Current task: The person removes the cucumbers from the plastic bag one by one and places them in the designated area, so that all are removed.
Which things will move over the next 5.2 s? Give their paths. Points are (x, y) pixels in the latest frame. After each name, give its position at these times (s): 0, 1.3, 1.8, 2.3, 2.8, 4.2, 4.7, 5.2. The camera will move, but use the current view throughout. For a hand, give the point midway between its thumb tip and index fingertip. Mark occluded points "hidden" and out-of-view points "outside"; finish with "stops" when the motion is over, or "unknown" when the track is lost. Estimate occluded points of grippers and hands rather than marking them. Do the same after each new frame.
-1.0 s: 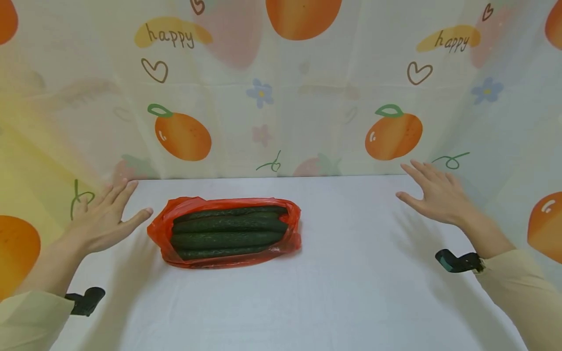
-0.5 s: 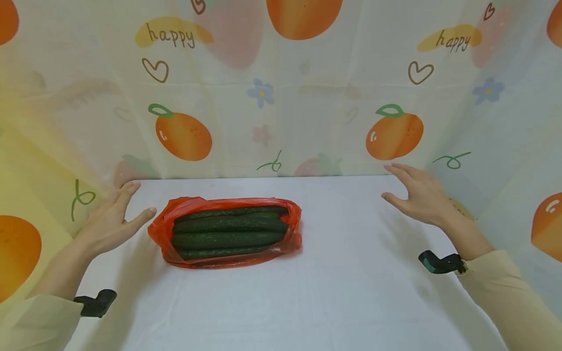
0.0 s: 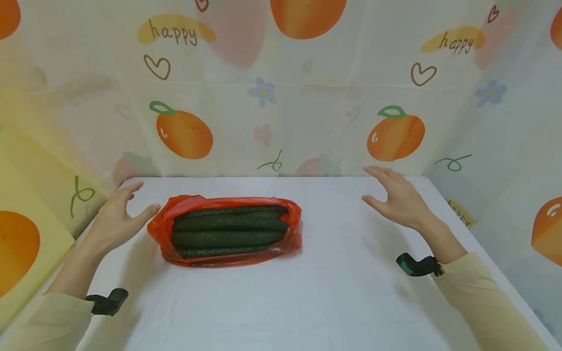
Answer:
dark green cucumber: (229, 223) (229, 223) (229, 223) (229, 223) (229, 223) (229, 220) (227, 217) (222, 210)
left hand: (145, 193) (159, 206) (153, 205) stops
right hand: (358, 184) (296, 198) (270, 201) (248, 207) (235, 215) (231, 217) (228, 213) (227, 206)

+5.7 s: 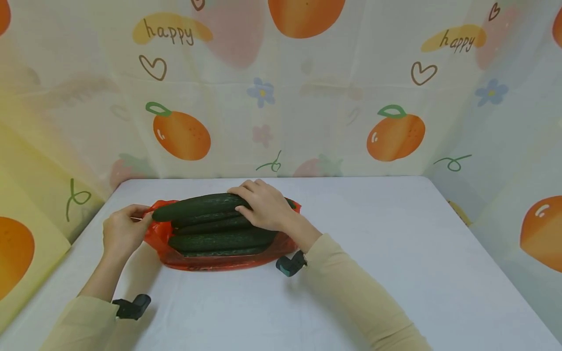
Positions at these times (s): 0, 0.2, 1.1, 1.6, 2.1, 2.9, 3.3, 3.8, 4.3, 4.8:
dark green cucumber: (224, 203) (236, 200) (288, 184) (313, 185) (339, 186) (357, 197) (360, 200) stops
right hand: (228, 201) (239, 198) (292, 186) (318, 187) (343, 188) (362, 196) (365, 200) (365, 202) (364, 200) (363, 198)

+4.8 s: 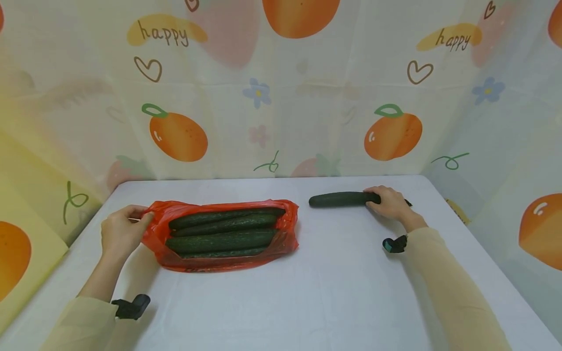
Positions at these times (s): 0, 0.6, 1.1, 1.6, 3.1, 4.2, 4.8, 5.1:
right hand: (360, 197) (356, 194) (344, 190) (319, 189) (231, 223) (221, 241) (220, 236) (220, 231)

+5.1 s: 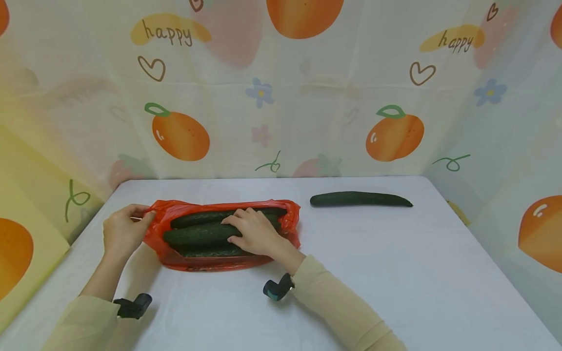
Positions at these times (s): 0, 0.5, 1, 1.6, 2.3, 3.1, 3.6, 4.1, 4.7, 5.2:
dark green cucumber: (221, 233) (221, 223) (232, 212) (260, 206) (295, 195) (333, 192) (356, 197) (360, 205) (357, 211) (358, 212)
right hand: (222, 231) (221, 221) (235, 212) (262, 205) (296, 196) (331, 193) (354, 198) (359, 206) (357, 210) (357, 212)

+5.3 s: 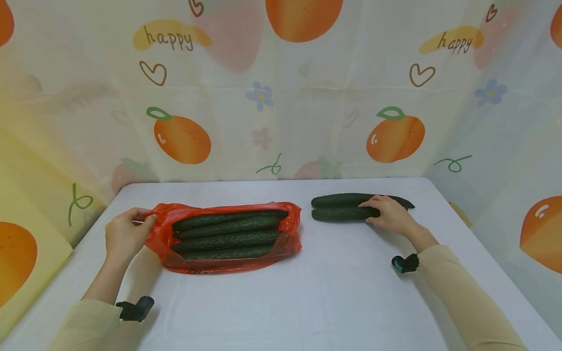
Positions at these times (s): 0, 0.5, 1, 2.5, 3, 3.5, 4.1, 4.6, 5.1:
right hand: (357, 213) (358, 212) (358, 212) (356, 207) (348, 203) (330, 200) (302, 201) (272, 212) (250, 220)

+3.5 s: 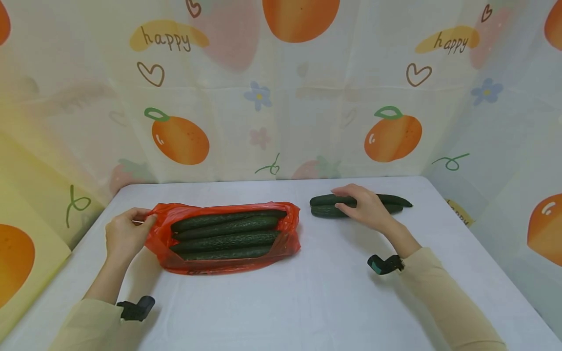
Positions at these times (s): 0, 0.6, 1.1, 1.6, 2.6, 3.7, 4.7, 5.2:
right hand: (329, 200) (300, 201) (271, 212) (249, 220) (241, 233) (239, 241) (236, 245) (235, 246)

